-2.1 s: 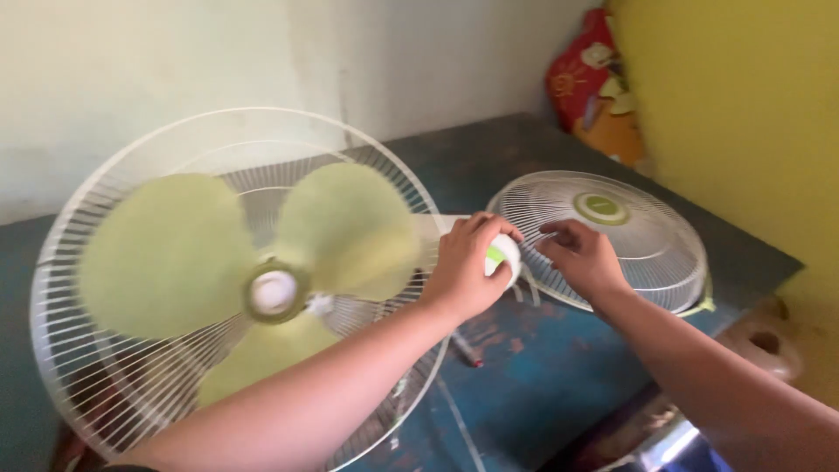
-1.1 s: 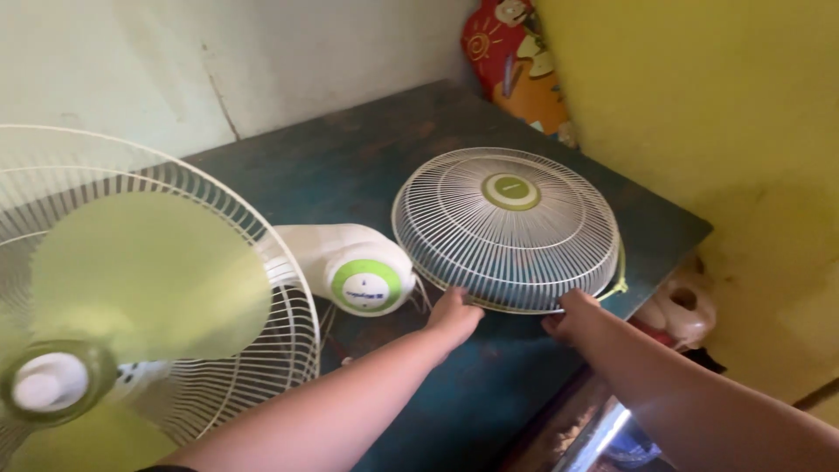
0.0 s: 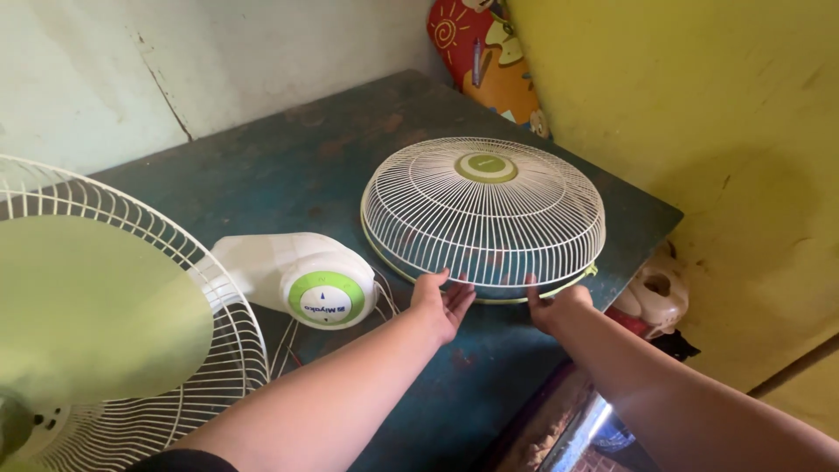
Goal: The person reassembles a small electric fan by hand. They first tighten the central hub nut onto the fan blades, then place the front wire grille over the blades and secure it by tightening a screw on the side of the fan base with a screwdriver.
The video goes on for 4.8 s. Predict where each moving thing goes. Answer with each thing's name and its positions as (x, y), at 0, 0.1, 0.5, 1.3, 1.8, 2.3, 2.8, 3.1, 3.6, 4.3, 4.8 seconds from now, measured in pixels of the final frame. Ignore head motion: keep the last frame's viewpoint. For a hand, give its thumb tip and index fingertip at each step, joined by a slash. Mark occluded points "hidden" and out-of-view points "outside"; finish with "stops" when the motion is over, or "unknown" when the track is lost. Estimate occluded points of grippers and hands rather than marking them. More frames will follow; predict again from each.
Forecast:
white wire front grille with green badge: (484, 210) (483, 209) (492, 204) (510, 158) (422, 146) (262, 151) (83, 270) (27, 349) (70, 385) (87, 375) (16, 413)
green plastic rim ring: (481, 232) (481, 232) (495, 228) (497, 180) (403, 180) (226, 195) (54, 302) outside (3, 369) (174, 295) (397, 253)
left hand: (446, 273)/(453, 275) (447, 271)/(449, 272) (449, 261)/(450, 263) (377, 173)/(391, 181) (259, 168)/(276, 175) outside/(31, 202) outside outside outside outside outside
right hand: (570, 285)/(556, 270) (536, 276)/(538, 285) (560, 275)/(553, 276) (610, 257)/(589, 230) (568, 235)/(564, 234) (488, 228)/(486, 240) (404, 267)/(382, 284) (363, 282)/(328, 290) (368, 288)/(338, 280) (395, 246)/(382, 242) (478, 237)/(481, 208)

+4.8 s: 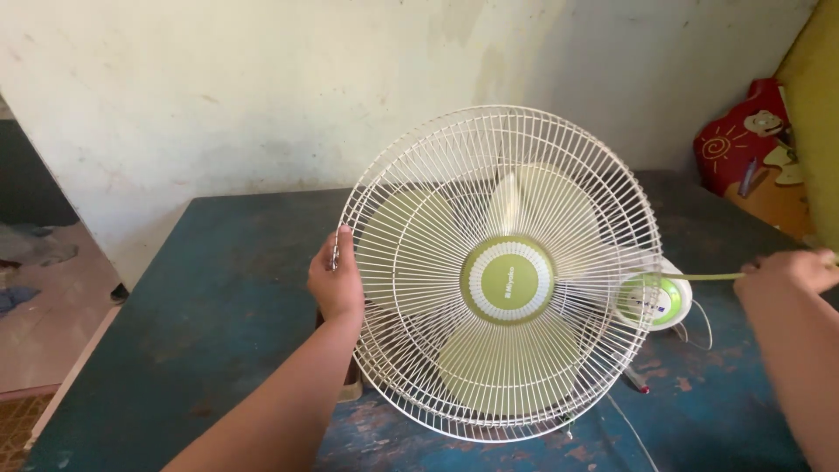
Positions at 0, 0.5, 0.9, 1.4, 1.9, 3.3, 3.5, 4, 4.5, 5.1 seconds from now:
white wire front grille with green badge: (503, 269) (499, 271) (501, 289) stops
green plastic rim ring: (714, 277) (821, 244) (647, 190) (582, 202) (490, 279) (508, 285) (507, 286) (499, 285) stops
left hand: (345, 230)/(347, 234) (347, 229)/(347, 236) (355, 231)/(345, 234) (369, 240)/(348, 233) (328, 245)/(339, 238) (335, 256)/(335, 235) (333, 256)/(333, 236) (333, 259)/(333, 239) (335, 264)/(333, 250) (334, 276)/(331, 275)
right hand: (761, 298)/(765, 277) (750, 311)/(743, 311) (690, 319)/(670, 312) (693, 297)/(669, 289) (664, 291)/(654, 282) (670, 303)/(671, 284) (668, 304)/(668, 286) (655, 307)/(657, 294) (661, 314)/(650, 314) (651, 321)/(648, 313)

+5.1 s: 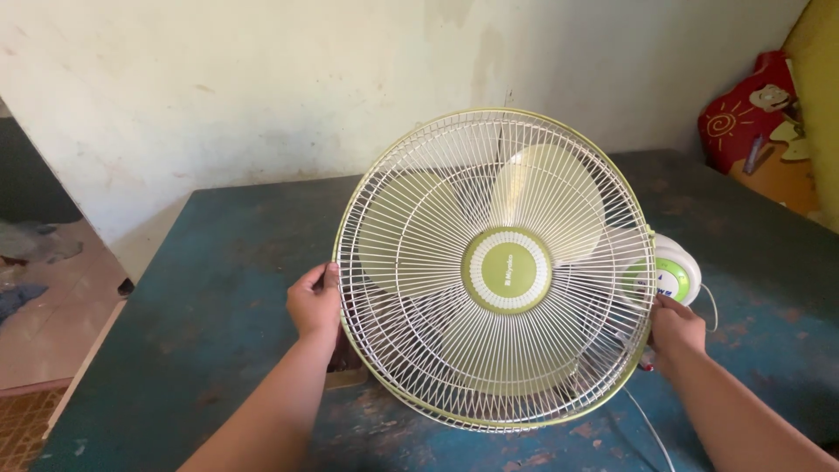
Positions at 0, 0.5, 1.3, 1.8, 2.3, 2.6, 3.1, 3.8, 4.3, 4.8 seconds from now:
white wire front grille with green badge: (498, 270) (499, 267) (499, 209) (487, 198) (500, 200) (499, 200) (493, 197) stops
green plastic rim ring: (496, 269) (496, 267) (498, 220) (487, 209) (501, 211) (499, 209) (494, 204) (495, 199) (494, 206) (492, 206)
fan body with green blades and rear grille: (498, 269) (500, 270) (496, 231) (484, 216) (496, 218) (495, 217) stops
left hand: (334, 266)/(332, 265) (337, 293)/(345, 301) (350, 222)/(349, 232) (350, 221)/(355, 222) (383, 240)/(379, 245) (388, 236)/(383, 242) (406, 240)/(398, 246) (407, 248)/(385, 241) (412, 243)/(371, 240) (410, 243)/(376, 243)
right hand: (653, 303)/(650, 295) (648, 315)/(632, 321) (641, 247)/(636, 258) (627, 230)/(613, 236) (629, 240)/(617, 246) (625, 242)/(616, 246) (599, 259)/(592, 257) (590, 265)/(602, 255) (590, 256)/(596, 263) (599, 253)/(600, 265)

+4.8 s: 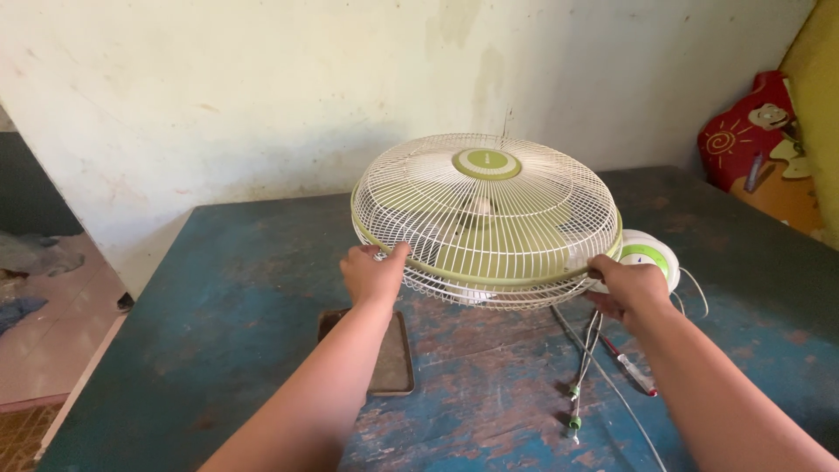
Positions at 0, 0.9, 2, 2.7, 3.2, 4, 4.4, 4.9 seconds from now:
white wire front grille with green badge: (486, 206) (488, 211) (489, 217) (488, 215) (491, 212) (486, 216) (487, 228) (486, 240)
green plastic rim ring: (486, 215) (488, 220) (489, 227) (488, 224) (490, 223) (485, 227) (487, 238) (486, 250)
left hand: (406, 249)/(372, 250) (404, 255)/(371, 249) (403, 267)/(378, 259) (386, 256)/(387, 260) (367, 244)/(376, 256) (349, 226)/(355, 241) (348, 218)/(348, 234) (344, 202)/(343, 221)
right hand: (592, 261)/(595, 274) (596, 267)/(603, 274) (589, 278)/(585, 277) (620, 259)/(620, 260) (620, 244)/(615, 244) (623, 220)/(613, 222) (608, 216)/(599, 223) (607, 202)/(590, 214)

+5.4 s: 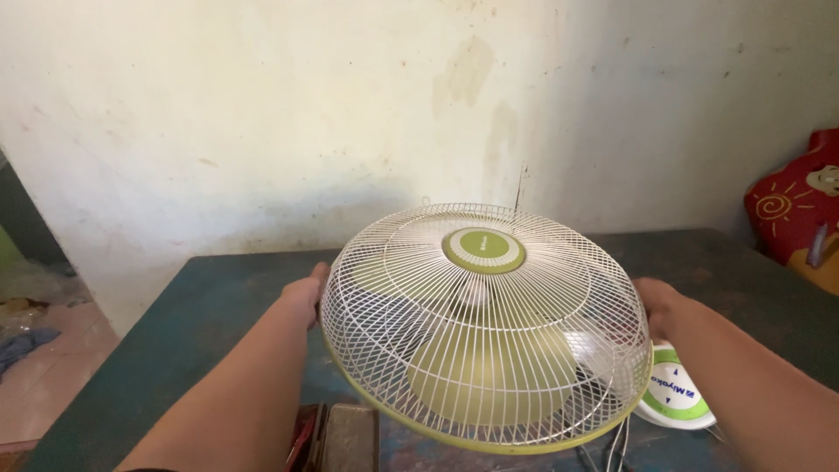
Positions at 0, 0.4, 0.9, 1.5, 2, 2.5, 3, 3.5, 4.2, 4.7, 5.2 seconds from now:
white wire front grille with green badge: (485, 319) (477, 323) (485, 325) (488, 323) (484, 350) (482, 353) (483, 353) (483, 353) (473, 360) (472, 364) (482, 351)
green plastic rim ring: (485, 330) (477, 334) (485, 336) (486, 336) (482, 354) (480, 356) (482, 355) (482, 355) (474, 360) (475, 364) (483, 354)
fan body with green blades and rear grille: (478, 315) (471, 315) (480, 317) (486, 333) (482, 358) (479, 360) (482, 359) (481, 358) (471, 363) (472, 367) (480, 358)
left hand: (329, 264)/(333, 283) (349, 233)/(357, 247) (398, 204)/(403, 222) (353, 246)/(366, 260) (337, 266)/(347, 283) (350, 246)/(344, 255) (372, 225)/(358, 243) (387, 212)/(377, 232) (408, 202)/(385, 219) (416, 198)/(402, 214) (348, 243)/(342, 256)
right hand: (612, 288)/(597, 297) (597, 284)/(584, 295) (622, 286)/(600, 294) (647, 286)/(619, 291) (653, 314)/(627, 314) (648, 305)/(619, 313) (650, 307)/(618, 316) (652, 300)/(624, 306) (618, 270)/(597, 297) (631, 277)/(615, 295) (647, 300)/(643, 314)

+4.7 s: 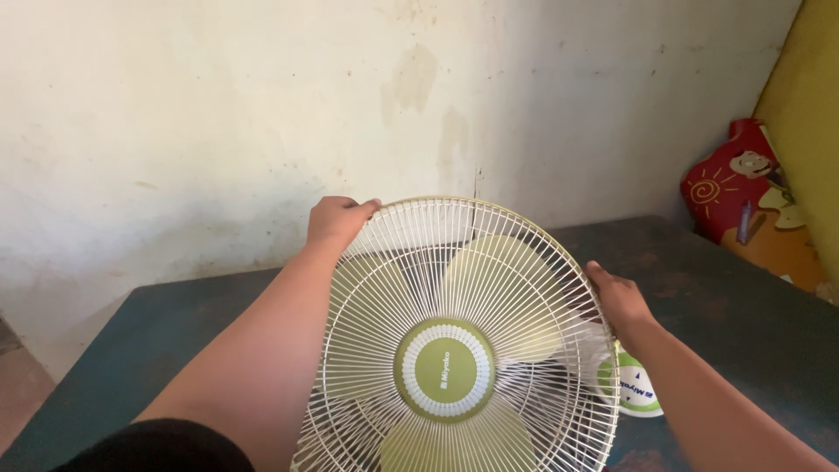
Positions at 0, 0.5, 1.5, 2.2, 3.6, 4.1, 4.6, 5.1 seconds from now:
white wire front grille with green badge: (447, 367) (456, 352) (453, 354) (449, 357) (454, 306) stops
green plastic rim ring: (450, 367) (457, 354) (452, 360) (448, 364) (454, 320) stops
fan body with green blades and rear grille: (447, 371) (454, 358) (453, 362) (450, 364) (453, 315) stops
clear and red screwdriver: hidden hidden outside outside outside outside outside (644, 462)
left hand: (376, 204)/(364, 221) (309, 255)/(304, 269) (305, 298)/(289, 322) (324, 377)/(302, 395) (379, 331)/(314, 373) (372, 359)/(313, 374) outside outside
right hand: (592, 265)/(578, 283) (608, 287)/(606, 299) (600, 305)/(622, 328) (597, 384)/(593, 389) (603, 372)/(597, 371) outside outside/(654, 467) outside

